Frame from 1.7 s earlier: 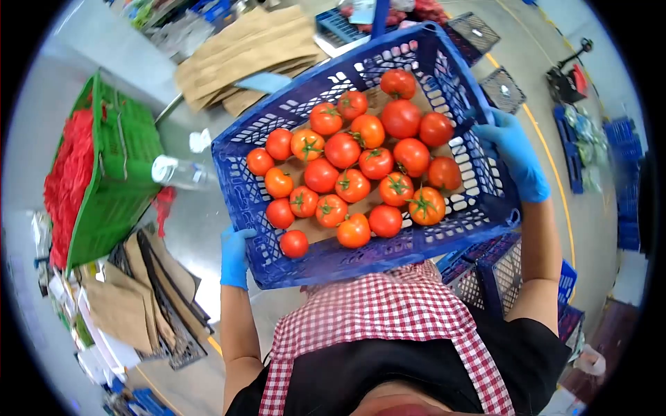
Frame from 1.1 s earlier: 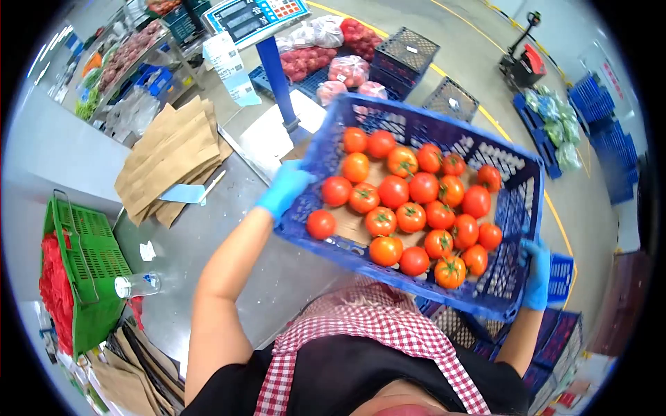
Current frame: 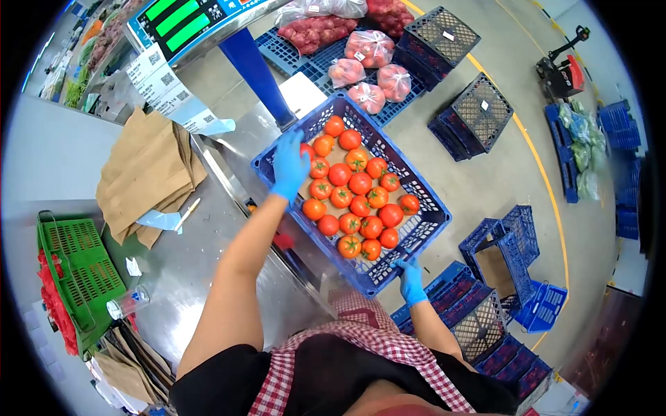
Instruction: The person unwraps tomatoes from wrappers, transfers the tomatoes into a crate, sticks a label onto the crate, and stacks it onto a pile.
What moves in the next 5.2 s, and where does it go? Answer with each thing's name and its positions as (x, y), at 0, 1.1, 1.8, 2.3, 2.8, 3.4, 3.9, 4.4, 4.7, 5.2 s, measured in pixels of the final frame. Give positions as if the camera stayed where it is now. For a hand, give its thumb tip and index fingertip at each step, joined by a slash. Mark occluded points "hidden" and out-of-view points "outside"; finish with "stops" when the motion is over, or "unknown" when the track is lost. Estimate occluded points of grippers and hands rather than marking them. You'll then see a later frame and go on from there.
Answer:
blue crate of red-wrapped tomatoes: hidden (428, 355) (428, 355) (428, 355) (428, 355) (428, 355) (424, 355) (413, 349) stops
black lattice crate lid: hidden (431, 355) (431, 355) (431, 355) (431, 355) (431, 355) (427, 356) (415, 351) stops
brown cardboard sheet: hidden hidden hidden hidden (430, 353) (430, 353) (425, 353) (414, 349) stops
left hand: (306, 156)/(301, 135) (281, 373)/(286, 365) (314, 386)/(318, 377) (372, 375)/(377, 368) (425, 378)/(426, 370) (407, 339)/(402, 333) (412, 336)/(408, 335) (403, 325)/(395, 323) (402, 323)/(394, 323) (414, 329)/(408, 324)

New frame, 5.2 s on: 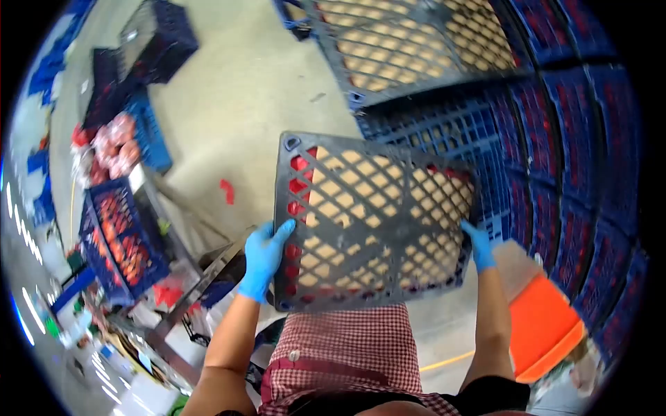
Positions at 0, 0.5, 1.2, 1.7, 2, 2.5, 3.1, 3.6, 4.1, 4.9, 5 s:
blue crate of red-wrapped tomatoes: (377, 227) outside outside (105, 368) (87, 356) (107, 331) (138, 316) stops
black lattice crate lid: (383, 225) outside outside (98, 368) (87, 359) (79, 346) (79, 343) (87, 338) (89, 334) (79, 371) (90, 395)
brown cardboard sheet: (385, 223) outside outside (94, 365) (84, 355) (94, 332) (118, 319) stops
left hand: (284, 229)/(281, 230) outside outside outside/(162, 411) outside outside outside outside outside outside outside
right hand: (461, 225)/(466, 219) outside (57, 361)/(44, 324) (41, 274)/(40, 244) (24, 266)/(35, 234) (33, 280)/(49, 287) unknown

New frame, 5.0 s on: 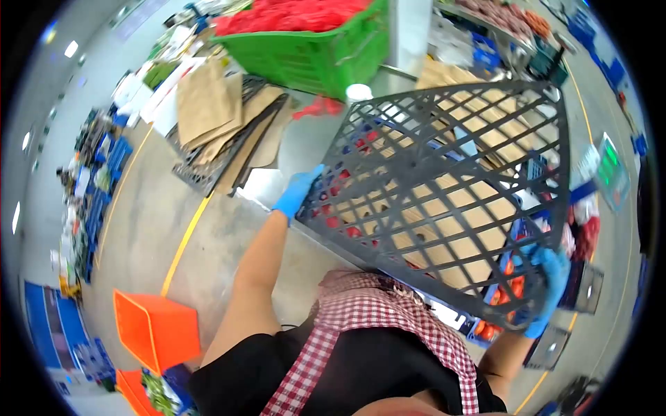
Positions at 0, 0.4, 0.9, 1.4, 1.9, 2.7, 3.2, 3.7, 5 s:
black lattice crate lid: (432, 182) (259, 118) (226, 136) (224, 143) stops
brown cardboard sheet: (435, 213) (435, 213) (435, 213) (431, 208) (436, 210) (212, 124) (244, 127) stops
bunch of red plastic wrappers: hidden hidden hidden hidden hidden (393, 206) (393, 206) (402, 207) (369, 207)
bunch of red plastic wrappers: hidden hidden hidden hidden hidden (422, 224) (417, 222) (463, 200) (413, 256)
red tomato: hidden hidden hidden hidden hidden (422, 224) (416, 222) (434, 196) (431, 151)
red tomato: hidden hidden hidden hidden hidden (393, 206) (393, 206) (403, 208) (414, 215)
left hand: (320, 167)/(322, 179) (199, 198)/(204, 208) (196, 176)/(204, 185) (254, 164)/(244, 154) (350, 190)/(343, 163) (206, 200)/(198, 194) (348, 173)/(351, 158) (411, 208)/(409, 193) (399, 260)/(406, 240)
right hand: (547, 256)/(537, 255) (481, 114)/(428, 105) (474, 254)/(504, 255) (488, 249)/(506, 256) (492, 267)/(494, 263) (472, 257)/(477, 248) (405, 227)/(424, 208) (487, 208)/(481, 202) (419, 264)/(422, 245)

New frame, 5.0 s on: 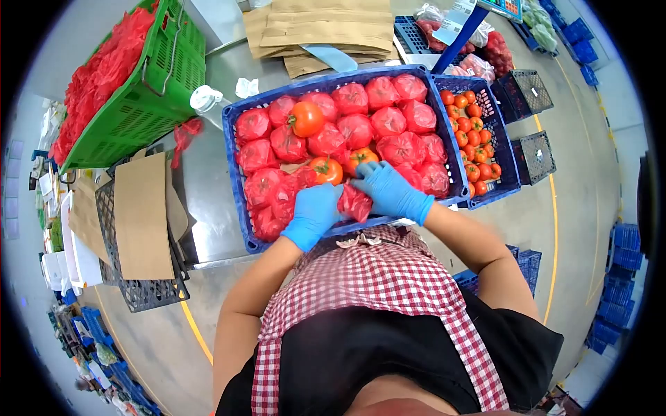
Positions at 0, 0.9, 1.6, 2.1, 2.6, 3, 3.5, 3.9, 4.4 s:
bunch of red plastic wrappers: (283, 196) (265, 154) (265, 129) (253, 158) (251, 162) (232, 186) (283, 173) (252, 171) (114, 58)
bunch of red plastic wrappers: (356, 201) (339, 143) (381, 163) (381, 136) (431, 109) (426, 132) (324, 135) (254, 156) (117, 53)
left hand: (348, 214)/(339, 192) (328, 152)/(326, 120) (259, 111)/(259, 100) (312, 149)/(303, 130) (239, 130)/(246, 124) (285, 191)/(276, 175) (251, 144)/(262, 127) (219, 144)/(243, 122) (126, 52)/(107, 52)
right hand: (367, 202)/(356, 185) (357, 131)/(350, 126) (395, 156)/(384, 140) (385, 122)/(379, 112) (435, 96)/(437, 81) (420, 126)/(404, 112) (328, 117)/(320, 105) (249, 144)/(231, 108) (336, 138)/(338, 115)

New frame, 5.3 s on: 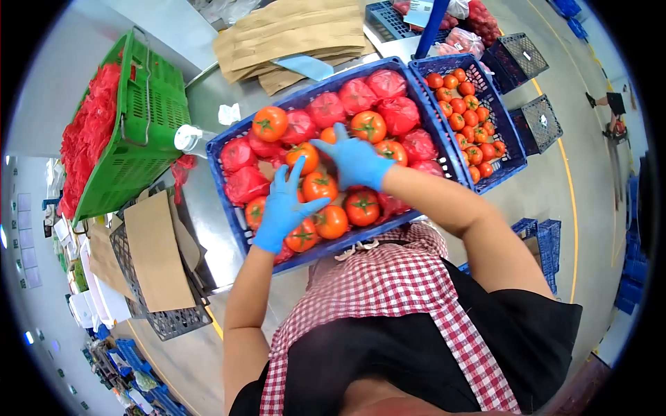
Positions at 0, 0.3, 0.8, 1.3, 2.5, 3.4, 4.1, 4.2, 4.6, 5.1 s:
red tomato: (302, 158) (309, 158) (346, 126) (425, 111) (462, 75) hidden hidden hidden hidden hidden
red tomato: (332, 138) (337, 144) (398, 130) (434, 117) (470, 74) hidden hidden hidden hidden hidden
red tomato: (319, 187) (319, 187) (337, 178) (325, 163) (467, 109) hidden hidden hidden hidden hidden
red tomato: (352, 175) (352, 175) (352, 175) (352, 175) hidden (397, 167) (343, 156) (357, 148) (500, 118) (505, 150)
red tomato: hidden hidden hidden hidden (435, 118) (384, 156) (366, 173) (383, 159) (505, 120) (499, 149)
red tomato: (390, 154) (390, 154) (390, 154) (390, 154) hidden hidden (401, 146) (416, 121) (496, 104) (509, 145)
left hand: (320, 201)/(295, 158) (337, 205)/(324, 167) (353, 199)/(339, 153) (368, 182)/(330, 142) (489, 98)/(451, 66) (388, 175)/(370, 149) (344, 170)/(336, 151) (360, 159)/(349, 140) (498, 135)/(488, 98) (439, 135)/(429, 104)
right hand: (343, 171)/(317, 144) (349, 183)/(328, 158) (401, 103)/(368, 102) (443, 89)/(420, 92) (495, 78)/(462, 71) (471, 128)/(465, 130) (417, 153)/(391, 131) (438, 112)/(406, 107) (515, 116)/(489, 101) (501, 148)/(498, 143)

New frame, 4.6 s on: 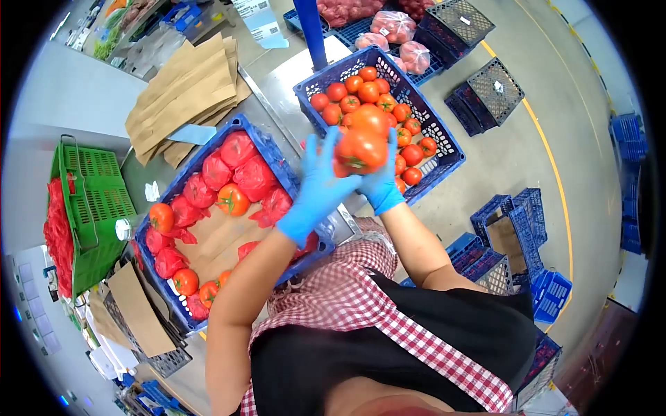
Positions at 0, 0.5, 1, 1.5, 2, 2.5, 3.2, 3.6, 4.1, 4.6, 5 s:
red tomato: (160, 217) (160, 217) (160, 217) (160, 217) (160, 217) (160, 217) (160, 217) (158, 227) (334, 179) (405, 178) (392, 175)
red tomato: (210, 294) (210, 294) (210, 294) (210, 294) (210, 294) (210, 294) (210, 294) (210, 294) (210, 294) (209, 287) (282, 203)
red tomato: (227, 280) (227, 280) (227, 280) (227, 281) (272, 214) (400, 172) hidden hidden hidden hidden hidden
red tomato: (244, 274) (244, 274) (244, 274) (238, 271) (263, 168) (400, 184) hidden hidden hidden hidden hidden
red tomato: (233, 200) (233, 200) (233, 200) (231, 207) (321, 148) (422, 172) hidden hidden hidden hidden hidden
red tomato: (361, 151) (426, 154) (406, 147) hidden hidden hidden hidden hidden hidden hidden hidden
red tomato: (349, 163) (412, 158) hidden hidden hidden hidden hidden hidden hidden hidden hidden
red tomato: (369, 123) (431, 146) (385, 121) hidden hidden hidden hidden hidden hidden hidden hidden
left hand: (354, 179)/(334, 134) (271, 208)/(249, 182) (252, 281)/(232, 261) (236, 282)/(231, 256) (259, 186)/(261, 164) (375, 199)/(372, 176) (180, 230)/(148, 228) (176, 224)/(152, 218) (219, 277)/(204, 261) (218, 288)/(205, 271) (270, 236)/(251, 194)
right hand: (396, 132)/(354, 125) (417, 154)/(419, 145) (383, 148)/(379, 143) (228, 213)/(216, 208) (355, 148)/(286, 139) (436, 175)/(419, 157) (361, 144)/(360, 133) (204, 249)/(197, 222) (344, 174)/(333, 157) (386, 181)/(387, 172) (295, 198)/(278, 173)

